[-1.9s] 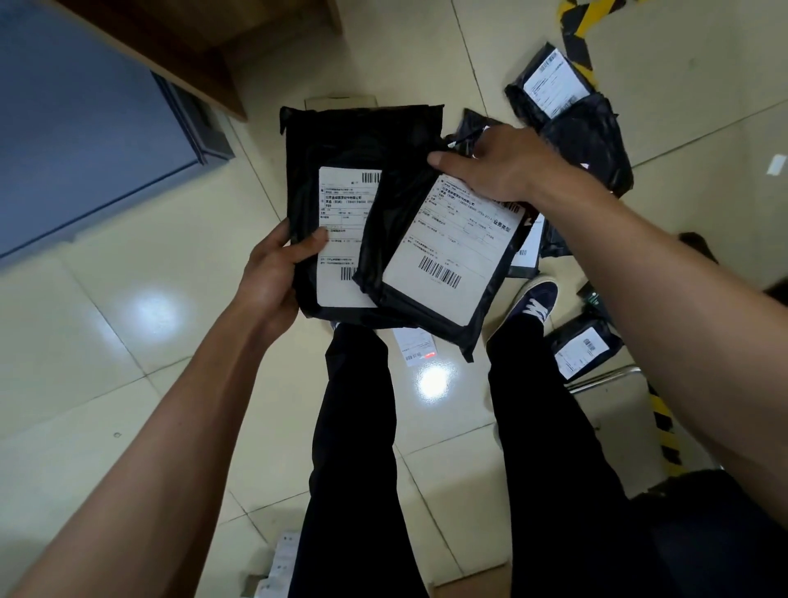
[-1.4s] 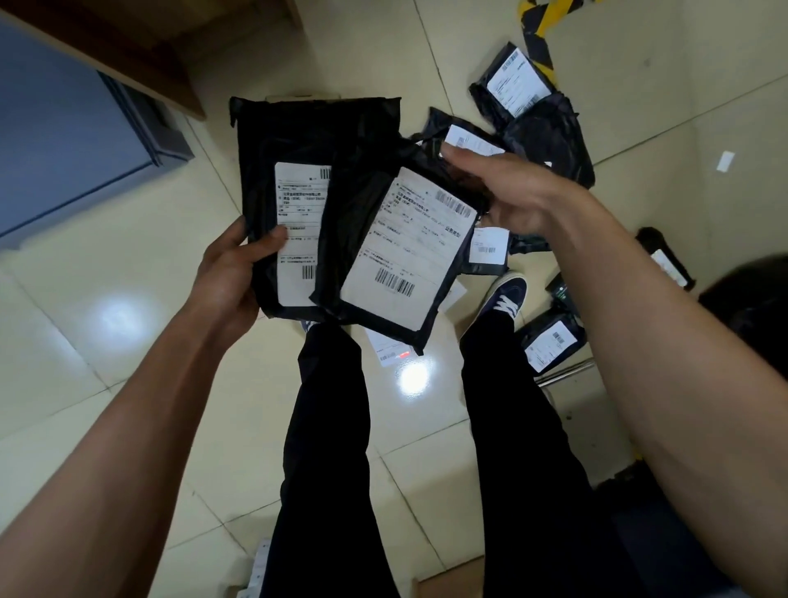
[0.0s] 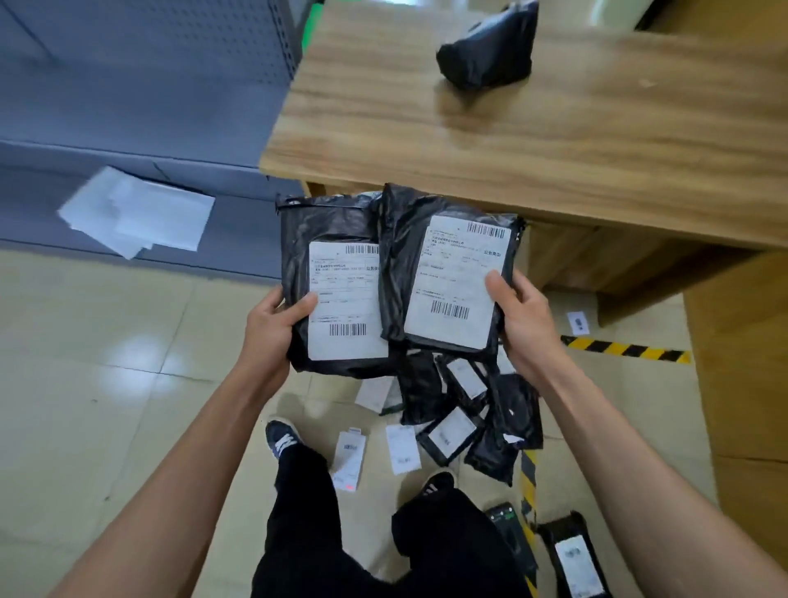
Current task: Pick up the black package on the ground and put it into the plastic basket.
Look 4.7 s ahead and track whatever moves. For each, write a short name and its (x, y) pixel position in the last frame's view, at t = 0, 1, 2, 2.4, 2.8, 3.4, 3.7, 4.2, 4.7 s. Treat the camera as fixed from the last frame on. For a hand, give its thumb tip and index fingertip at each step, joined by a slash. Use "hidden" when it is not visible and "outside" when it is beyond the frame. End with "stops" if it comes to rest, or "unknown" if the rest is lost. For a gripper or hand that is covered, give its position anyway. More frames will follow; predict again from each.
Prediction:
large black package with white label: (337, 284) outside outside outside outside outside outside outside outside
small black package with white label: (449, 274) outside outside outside outside outside outside outside outside
left hand: (318, 300)/(315, 283) outside outside outside outside outside outside outside outside
right hand: (487, 275)/(484, 266) outside outside outside outside outside outside outside outside

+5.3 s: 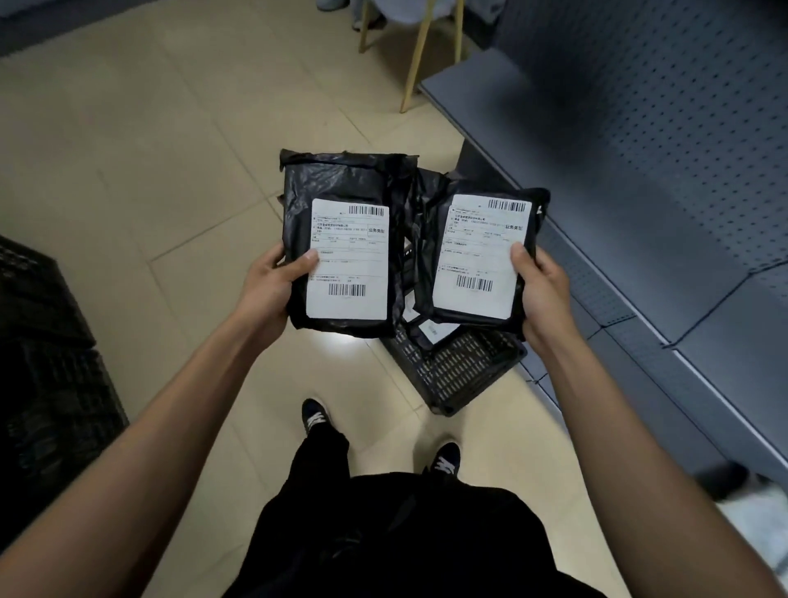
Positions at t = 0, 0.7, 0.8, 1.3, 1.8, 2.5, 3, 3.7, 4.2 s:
large black package with white label: (347, 243) (402, 202) (407, 199) (414, 221) (406, 271) (417, 299) stops
small black package with white label: (477, 253) (506, 268) (509, 264) (480, 294) (443, 328) (444, 339) (445, 331) stops
left hand: (317, 258)/(317, 242) (378, 200)/(383, 191) (383, 197)/(388, 188) (394, 220)/(397, 214) (392, 268)/(396, 264) (407, 297)/(409, 291) (412, 290)/(406, 285) (399, 320)/(408, 314) (400, 317)/(411, 310)
right hand: (512, 249)/(503, 243) (527, 269)/(525, 264) (533, 266)/(531, 261) (501, 295)/(499, 288) (454, 326)/(455, 323) (454, 339)/(454, 337) (453, 328)/(456, 330) (417, 343)/(430, 333) (418, 346)/(431, 335)

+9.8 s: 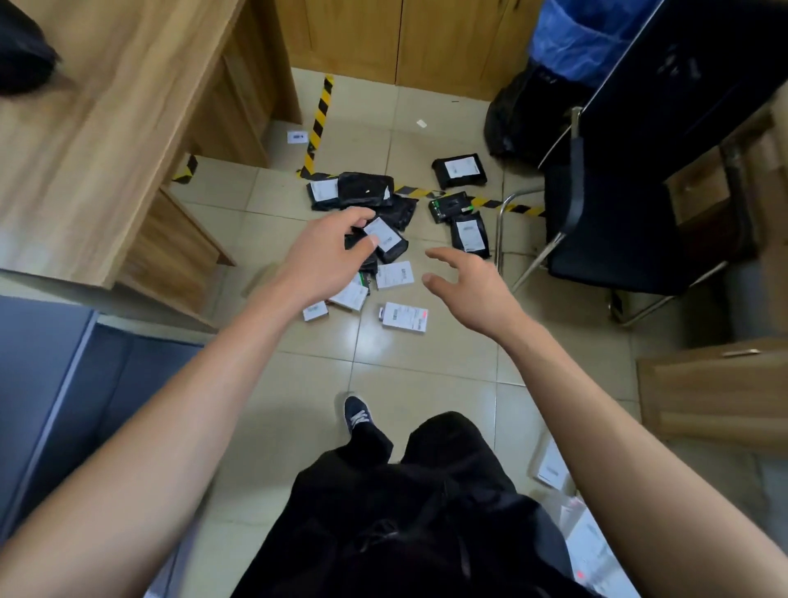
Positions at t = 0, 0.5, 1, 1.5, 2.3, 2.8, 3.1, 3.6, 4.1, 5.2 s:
long crumpled black package: (366, 189) (366, 189) (366, 189) (366, 189) (366, 189) (366, 189) (366, 189) (358, 192) (360, 187) (354, 208)
left hand: (373, 236)/(373, 210) (420, 148)/(414, 133) (356, 139)/(346, 131) (328, 130)/(319, 126) (370, 185)/(365, 186) (364, 200)/(360, 201) (363, 209)/(358, 210) (360, 211)/(356, 211) (363, 210)/(359, 211) (349, 220)/(340, 216)
right hand: (427, 274)/(429, 250) (476, 177)/(471, 165) (414, 139)/(404, 132) (374, 136)/(366, 134) (390, 175)/(387, 179) (389, 182)/(386, 181) (380, 186)/(377, 178) (377, 189)/(381, 184) (381, 184)/(384, 181) (361, 197)/(357, 194)

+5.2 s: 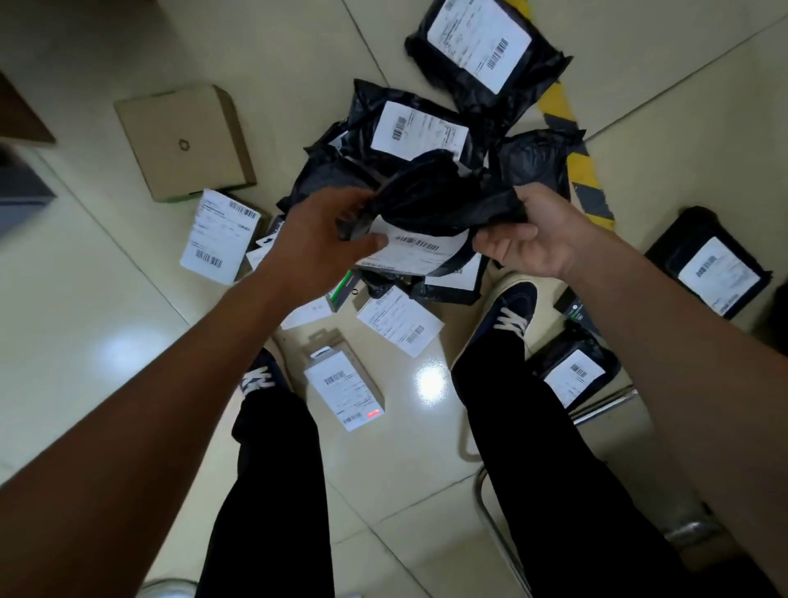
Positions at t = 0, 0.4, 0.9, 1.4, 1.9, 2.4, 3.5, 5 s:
long crumpled black package: (428, 216) (338, 194) (314, 195) (309, 165) (294, 159) (284, 175) hidden hidden
rounded black package with white label: (416, 131) (416, 131) (416, 131) (426, 137) (414, 121) (444, 154) hidden hidden
left hand: (381, 238)/(377, 197) (317, 212)/(317, 208) (290, 202)/(293, 205) (287, 172)/(289, 180) (274, 173)/(276, 177) (264, 189)/(266, 191) unknown
right hand: (478, 204)/(471, 199) (433, 174)/(423, 192) (432, 192)/(432, 198) (446, 154)/(488, 175) (427, 150)/(455, 167) (485, 169)/(483, 155) unknown

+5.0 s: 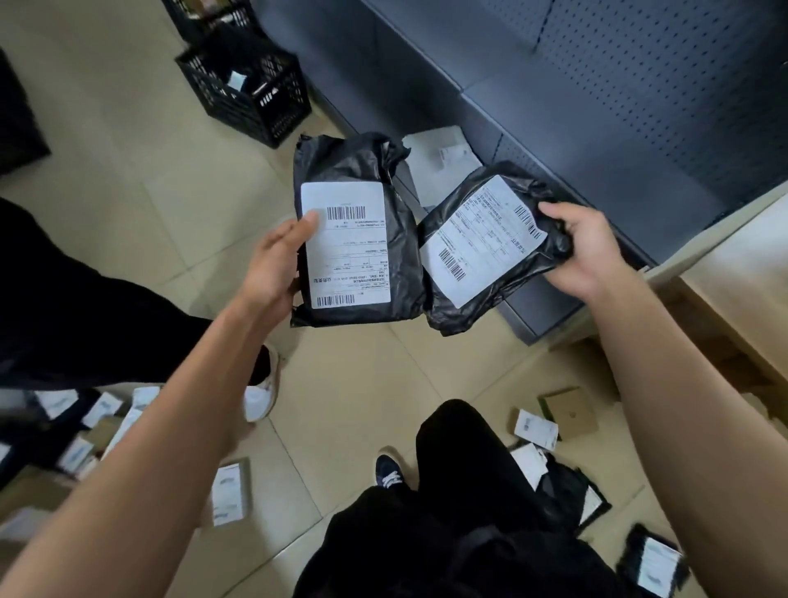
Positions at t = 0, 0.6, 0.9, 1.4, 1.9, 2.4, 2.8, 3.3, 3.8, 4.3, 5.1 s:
long crumpled black package: (355, 232) (314, 118) (255, 87) (158, 17) outside outside outside outside outside outside (225, 55)
rounded black package with white label: (489, 245) (427, 106) (363, 71) outside outside outside outside outside outside outside (245, 65)
left hand: (317, 216)/(328, 225) (280, 108)/(288, 121) (220, 80)/(233, 91) (126, 15)/(141, 24) outside outside outside outside outside outside (217, 48)/(221, 53)
right hand: (536, 211)/(509, 204) (459, 70)/(439, 71) (388, 31)/(371, 37) outside outside outside outside outside outside outside (254, 58)/(255, 61)

